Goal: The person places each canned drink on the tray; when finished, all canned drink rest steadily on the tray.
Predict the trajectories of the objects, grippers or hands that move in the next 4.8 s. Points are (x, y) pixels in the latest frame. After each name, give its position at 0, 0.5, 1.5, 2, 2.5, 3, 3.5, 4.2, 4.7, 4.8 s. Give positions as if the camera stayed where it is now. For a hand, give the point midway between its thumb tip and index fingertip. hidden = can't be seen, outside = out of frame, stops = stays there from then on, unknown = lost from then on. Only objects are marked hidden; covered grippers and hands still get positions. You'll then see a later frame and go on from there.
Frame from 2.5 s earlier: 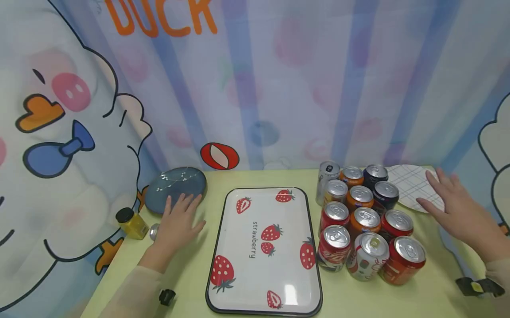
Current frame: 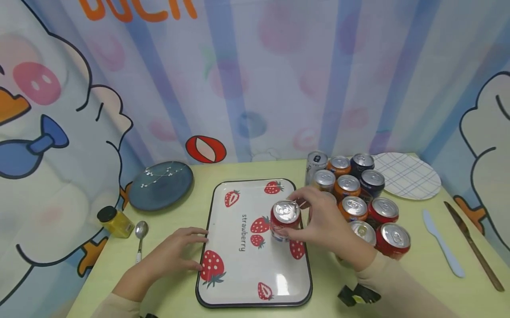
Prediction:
red Coca-Cola can with blue and white pattern: (284, 220) (241, 196) (229, 189) stops
silver-white Coca-Cola can: (363, 234) (363, 234) (363, 234) (363, 234) (357, 236) (354, 238) (354, 240) (314, 229) (268, 197) (263, 190)
right hand: (282, 211) (239, 188) (230, 179) (253, 200) (301, 214) (339, 225) (349, 232) (310, 221) (267, 190) (261, 183)

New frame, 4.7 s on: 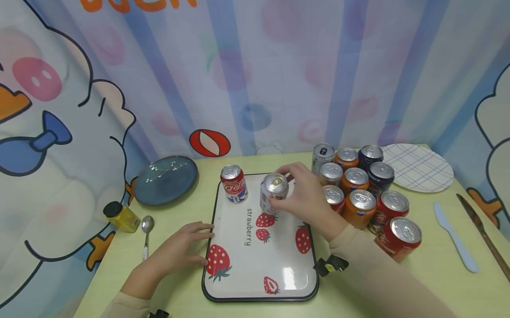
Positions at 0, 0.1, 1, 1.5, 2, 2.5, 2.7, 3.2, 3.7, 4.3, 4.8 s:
silver-white Coca-Cola can: (273, 193) (268, 185) (257, 181) stops
plain red Coca-Cola can: (398, 238) (398, 238) (398, 238) (398, 238) (398, 238) (398, 238) (397, 239) (368, 243) (307, 207) (284, 179) (282, 178)
right hand: (272, 185) (266, 178) (257, 170) (295, 186) (356, 204) (384, 226) (386, 229) (359, 234) (302, 201) (278, 172) (277, 169)

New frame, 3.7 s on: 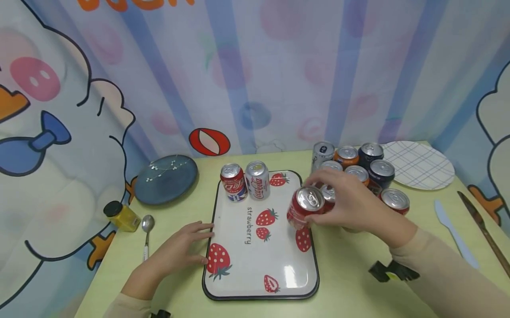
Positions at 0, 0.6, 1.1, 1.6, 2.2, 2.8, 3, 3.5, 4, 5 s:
plain red Coca-Cola can: (305, 206) (283, 178) (282, 177) stops
red Coca-Cola can with yellow base: (328, 196) (328, 196) (328, 196) (328, 196) (329, 204) (328, 204) (318, 203) (255, 204) (234, 204) (235, 204)
right hand: (301, 200) (277, 170) (277, 167) (296, 181) (324, 193) (320, 197) (310, 196) (250, 197) (232, 194) (319, 208)

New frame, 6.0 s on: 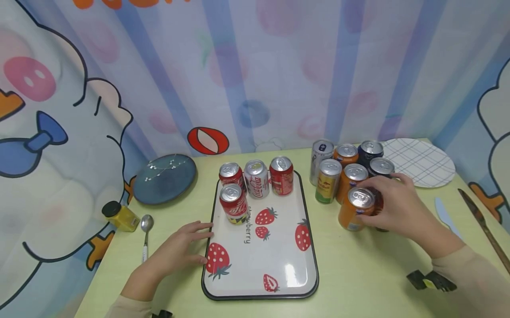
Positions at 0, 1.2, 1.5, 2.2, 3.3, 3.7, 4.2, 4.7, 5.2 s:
orange soda can: (356, 209) (262, 205) (260, 204) (257, 200) stops
red Coca-Cola can with picture print: (379, 204) (379, 204) (379, 204) (379, 204) (381, 210) (340, 210) (293, 194) (287, 196) (286, 196)
right hand: (348, 200) (258, 192) (257, 191) (328, 199) (376, 201) (339, 201) (293, 187) (284, 187) (293, 189)

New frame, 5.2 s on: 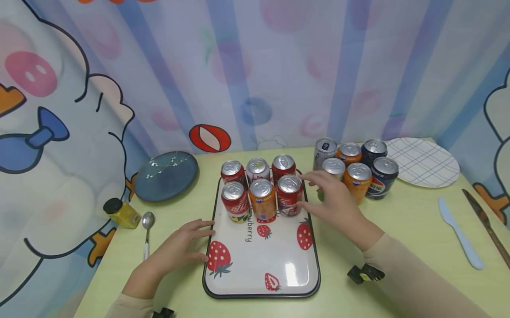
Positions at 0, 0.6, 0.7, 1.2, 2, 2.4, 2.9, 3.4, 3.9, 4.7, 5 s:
slim yellow and green can: (332, 168) (331, 180) (331, 180) (330, 181) (316, 206) (276, 221) (238, 221) stops
right hand: (295, 188) (325, 174) (327, 170) (326, 170) (311, 194) (271, 211) (235, 211) (235, 211) (285, 203) (347, 174) (348, 177)

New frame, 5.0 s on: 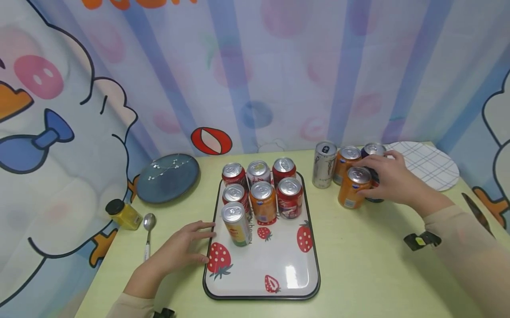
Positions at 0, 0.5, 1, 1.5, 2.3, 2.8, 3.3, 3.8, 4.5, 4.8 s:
orange soda can: (355, 187) (341, 200) (293, 224) (268, 225) stops
dark blue Pepsi can: (375, 191) (375, 191) (375, 191) (375, 191) (375, 191) (378, 181) (380, 181) (372, 188) (312, 218) (298, 224)
right hand: (348, 179) (335, 192) (289, 216) (262, 218) (285, 208) (360, 177) (373, 172) (365, 179) (310, 206) (296, 213)

